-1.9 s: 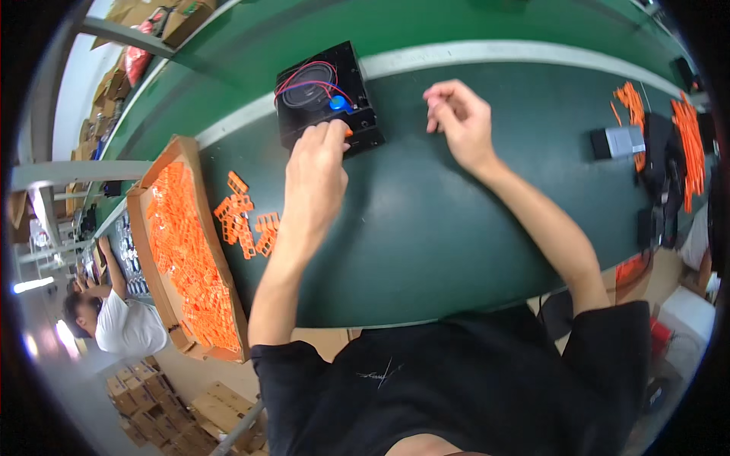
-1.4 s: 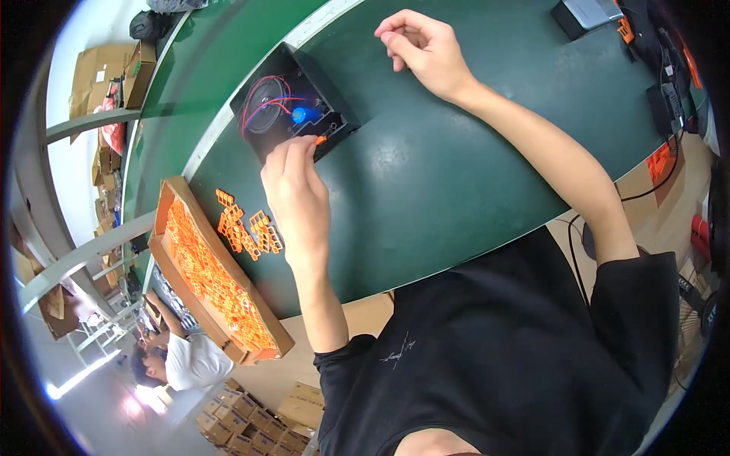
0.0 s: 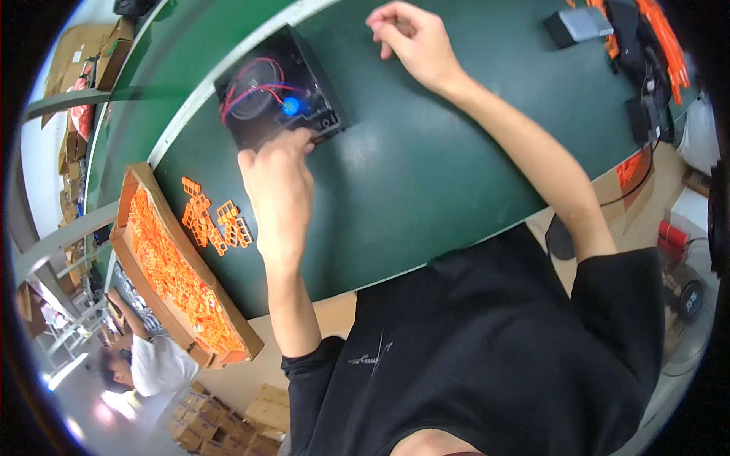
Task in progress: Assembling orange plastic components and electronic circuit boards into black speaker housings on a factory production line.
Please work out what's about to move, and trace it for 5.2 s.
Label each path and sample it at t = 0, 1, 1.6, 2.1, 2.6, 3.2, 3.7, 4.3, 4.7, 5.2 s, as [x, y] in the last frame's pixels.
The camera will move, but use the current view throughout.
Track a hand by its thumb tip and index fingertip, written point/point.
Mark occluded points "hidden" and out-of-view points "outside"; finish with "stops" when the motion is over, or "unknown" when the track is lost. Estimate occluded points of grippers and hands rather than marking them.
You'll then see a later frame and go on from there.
black speaker housing: [279, 96] [289, 101] [289, 101] [289, 104] [291, 106] [289, 106] [286, 104] [288, 105] [290, 104] [293, 94]
green circuit board: hidden [213, 125] [298, 134] [309, 148] [310, 151] [313, 147] [311, 143] [321, 147] [325, 145] [327, 132]
orange plastic button strip: hidden hidden hidden [321, 157] [321, 157] [321, 157] [321, 157] [322, 151] [322, 147] [323, 142]
left hand: [301, 145]/[307, 135] [286, 188]/[281, 178] [292, 143]/[263, 125] [292, 164]/[285, 160] [298, 168]/[290, 164] [296, 167]/[290, 164] [293, 166]/[290, 164] [314, 171]/[305, 154] [328, 166]/[316, 149] [294, 197]/[271, 193]
right hand: [373, 27]/[368, 25] [212, 140]/[205, 129] [317, 118]/[313, 110] [325, 134]/[327, 128] [332, 144]/[330, 134] [358, 130]/[341, 127] [358, 133]/[342, 121] [349, 147]/[329, 146] [350, 143]/[323, 148] [355, 121]/[347, 122]

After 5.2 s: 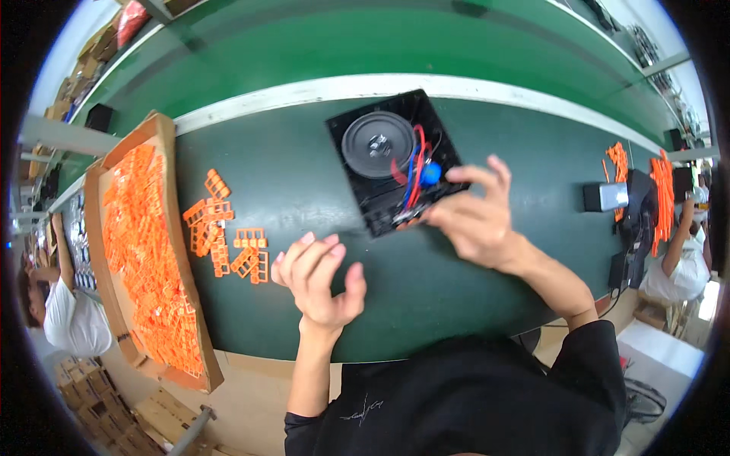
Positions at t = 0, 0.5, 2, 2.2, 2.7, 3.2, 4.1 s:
black speaker housing: [396, 160] outside [524, 35] stops
orange plastic button strip: [408, 223] [434, 8] [524, 33] stops
orange plastic button strip: [259, 267] [263, 258] [362, 275] [361, 275] [363, 295] [366, 298] [368, 309]
left hand: [356, 262]/[342, 250] [260, 273]/[257, 266] [390, 247]/[376, 243] [396, 256]/[375, 252] [409, 281]/[380, 278] [411, 279]/[387, 278] [421, 287]/[391, 280]
right hand: [438, 216]/[434, 215] [447, 2]/outside [400, 238]/[410, 234] [399, 248]/[413, 240] [399, 280]/[419, 268] [405, 276]/[424, 265] [410, 280]/[437, 268]

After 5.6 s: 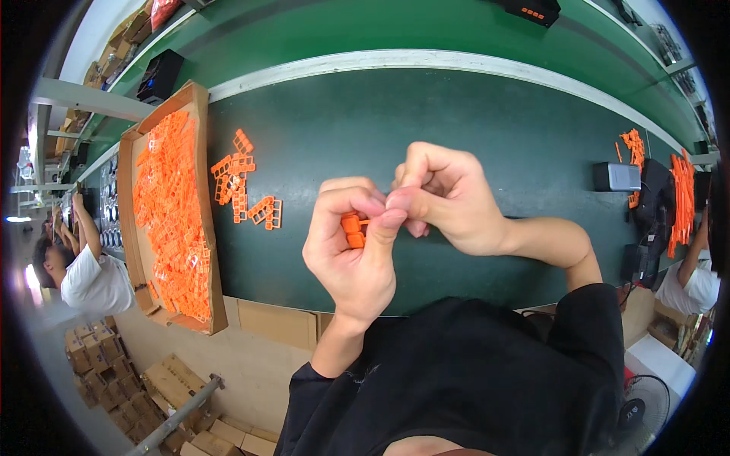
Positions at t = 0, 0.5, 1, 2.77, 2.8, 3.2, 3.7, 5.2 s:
black speaker housing: [161, 76] [161, 76] [161, 76] [161, 76] [161, 76] [161, 76] [161, 76] [221, 42]
orange plastic button strip: [355, 229] [355, 224] [366, 214] hidden hidden hidden [416, 94] [194, 61]
left hand: [404, 210]/[373, 208] [402, 208]/[369, 202] [379, 189]/[386, 181] [422, 230]/[424, 224] [425, 228]/[428, 223] [421, 169]/[430, 163] [406, 93]/[393, 72] [193, 62]/[195, 58]
right hand: [390, 200]/[412, 201] [396, 196]/[415, 199] [393, 190]/[416, 187] [437, 184]/[420, 175] [438, 185]/[421, 175] [441, 188]/[428, 175] [466, 164]/[448, 143] [481, 149]/[470, 153]

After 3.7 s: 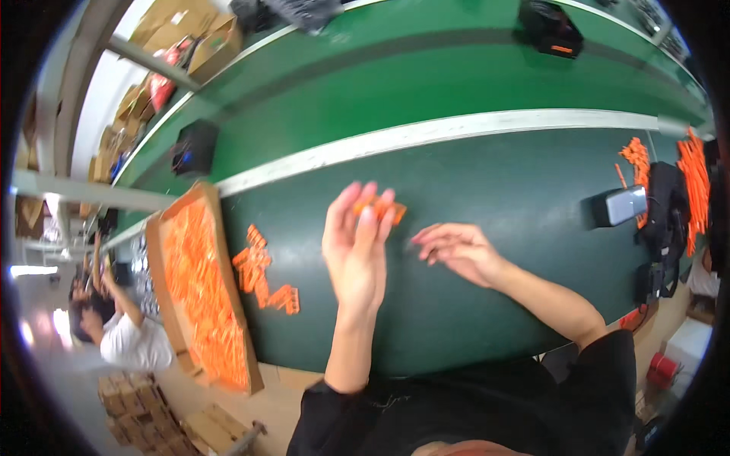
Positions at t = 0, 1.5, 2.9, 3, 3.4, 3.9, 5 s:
black speaker housing: [195, 148] [200, 153] [207, 159] [213, 144] [219, 148] [221, 151] [402, 198]
orange plastic button strip: [379, 210] [190, 174] hidden hidden hidden [226, 177] hidden
left hand: [368, 217]/[356, 190] [188, 176]/[190, 171] [201, 185]/[204, 186] [208, 172]/[209, 173] [214, 176]/[220, 165] [214, 179]/[222, 168] [409, 254]/[412, 245]
right hand: [442, 253]/[423, 238] [454, 235]/[445, 241] [445, 230]/[429, 234] [462, 227]/[446, 230] [462, 225]/[444, 226] [459, 223]/[440, 224] [487, 203]/[480, 206]

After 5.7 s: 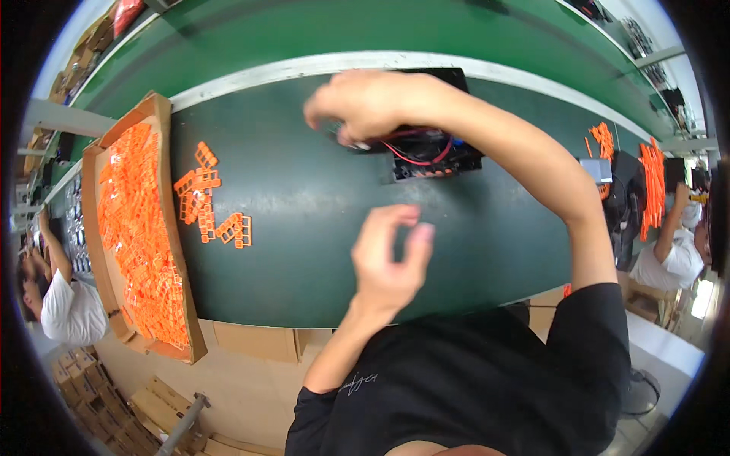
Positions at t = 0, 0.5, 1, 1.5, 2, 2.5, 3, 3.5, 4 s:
green circuit board: [351, 139] [434, 122] [457, 134] [434, 164] [425, 163] [433, 160] [431, 160] [432, 161] [438, 157]
left hand: [424, 226]/[412, 210] [407, 120]/[396, 102] [397, 122]/[399, 118] [402, 171]/[400, 162] [390, 176]/[393, 166] [394, 173]/[401, 162] stops
right hand: [345, 143]/[320, 121] [467, 128]/[464, 108] [475, 120]/[471, 127] [451, 165]/[456, 160] [440, 173]/[447, 165] [447, 169]/[456, 159] [445, 170]/[454, 159] [444, 171]/[452, 161] [474, 165]/[458, 158]

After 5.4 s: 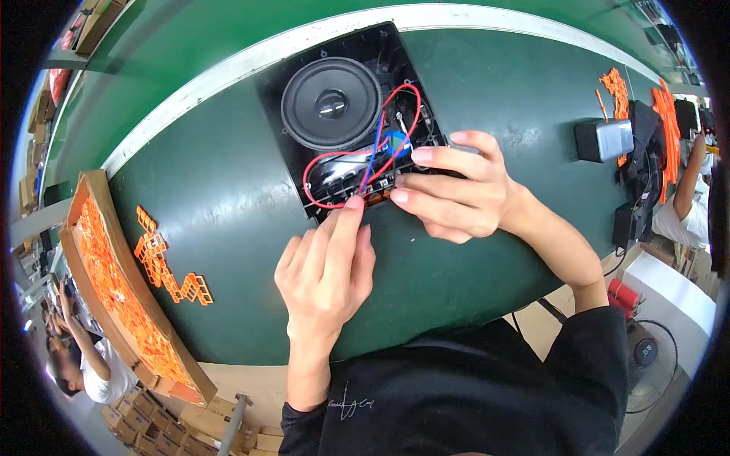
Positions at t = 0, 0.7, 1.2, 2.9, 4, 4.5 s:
black speaker housing: [351, 122] [362, 124] outside outside stops
orange plastic button strip: [378, 197] [375, 199] outside hidden hidden hidden
orange plastic button strip: [202, 291] [202, 291] [202, 291] [305, 111] [342, 141] [342, 140]
left hand: [358, 225]/[355, 200] [357, 255]/[356, 239] unknown
right hand: [424, 209]/[401, 197] [416, 195]/[405, 192] outside [317, 117]/[321, 90] [312, 131]/[326, 136] [320, 132]/[329, 136]

